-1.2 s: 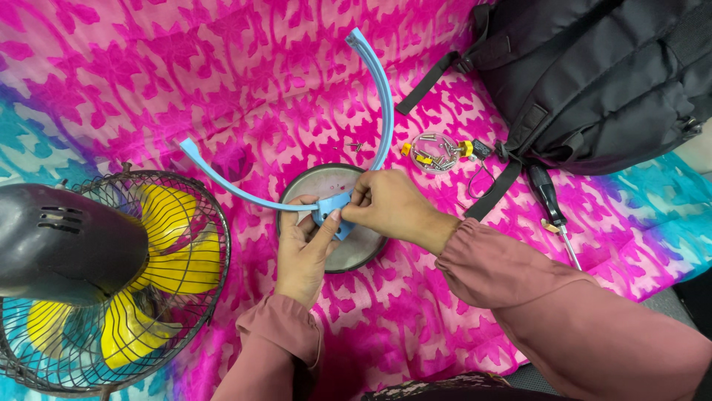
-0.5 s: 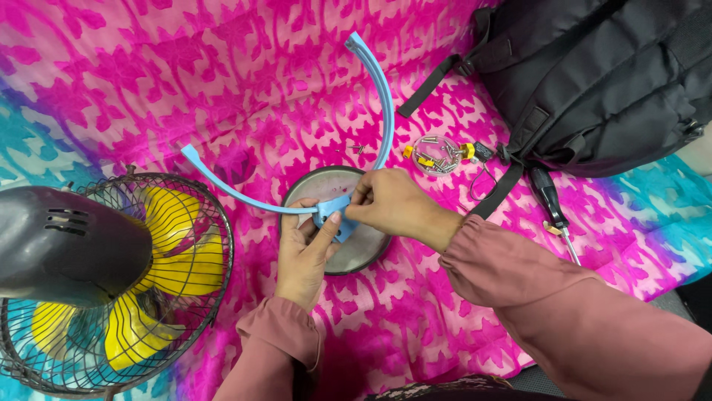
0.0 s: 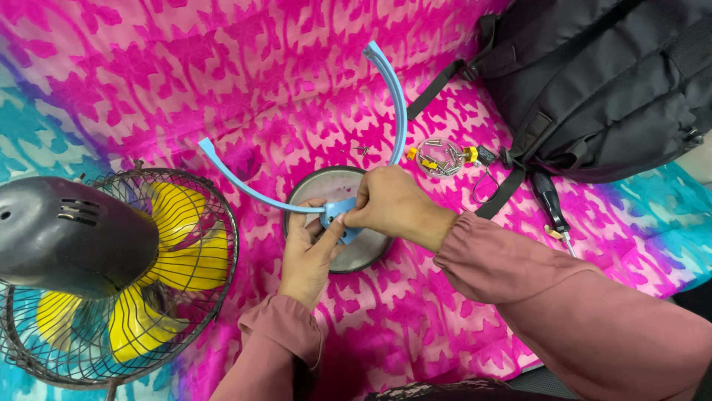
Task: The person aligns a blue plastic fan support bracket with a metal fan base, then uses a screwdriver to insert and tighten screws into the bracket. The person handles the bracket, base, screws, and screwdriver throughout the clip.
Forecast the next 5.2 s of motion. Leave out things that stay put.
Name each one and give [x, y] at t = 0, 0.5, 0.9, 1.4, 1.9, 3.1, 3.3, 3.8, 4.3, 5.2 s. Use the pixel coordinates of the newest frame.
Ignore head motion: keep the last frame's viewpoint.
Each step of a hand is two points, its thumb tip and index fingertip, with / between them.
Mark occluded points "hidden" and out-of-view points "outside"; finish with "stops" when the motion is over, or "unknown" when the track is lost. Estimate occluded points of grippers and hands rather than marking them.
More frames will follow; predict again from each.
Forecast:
blue plastic U-shaped fan bracket: [338, 209] [338, 210] [326, 204] [324, 187] [314, 176] [317, 191] [320, 193] [321, 192] [312, 193] [314, 198]
left hand: [339, 220]/[323, 201] [340, 218]/[323, 199] [329, 212]/[309, 197] [328, 196]/[307, 179] [320, 185]/[292, 168] [319, 196]/[304, 185] [325, 197]/[309, 186] [324, 196]/[309, 184] [318, 197]/[303, 188] [323, 200]/[307, 187]
right hand: [349, 222]/[367, 209] [355, 218]/[362, 207] [348, 204]/[351, 197] [344, 197]/[350, 186] [336, 177]/[340, 181] [342, 195]/[342, 199] [338, 196]/[344, 207] [337, 203]/[347, 207] [339, 210]/[343, 196] [336, 205]/[346, 210]

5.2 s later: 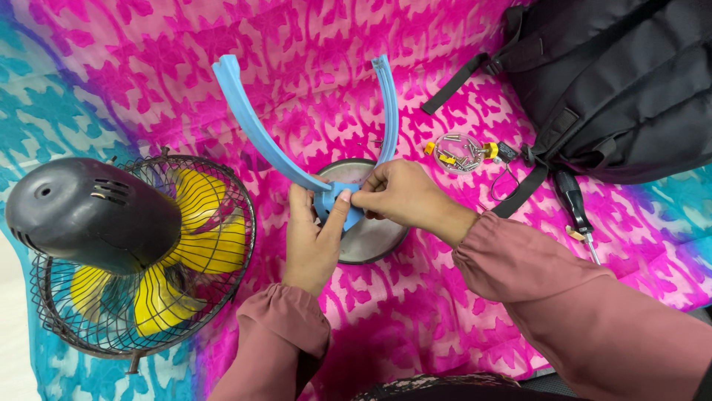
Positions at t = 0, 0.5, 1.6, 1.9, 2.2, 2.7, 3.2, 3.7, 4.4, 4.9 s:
blue plastic U-shaped fan bracket: [336, 192] [331, 188] [330, 190] [329, 187] [328, 186] [328, 186] [335, 191] [332, 192] [334, 203] [338, 207]
left hand: [345, 194]/[329, 180] [338, 191]/[323, 181] [342, 190]/[323, 184] [338, 188]/[320, 183] [336, 188]/[318, 182] [335, 189]/[319, 184] [345, 191]/[325, 181] [343, 194]/[323, 186] [342, 209]/[325, 192] [347, 213]/[329, 197]
right hand: [356, 199]/[366, 205] [357, 209]/[365, 199] [355, 204]/[363, 201] [356, 206]/[363, 198] [358, 205]/[361, 199] [355, 196]/[358, 194] [356, 196]/[362, 213] [361, 208]/[365, 200] [361, 214]/[361, 209] [362, 220]/[367, 217]

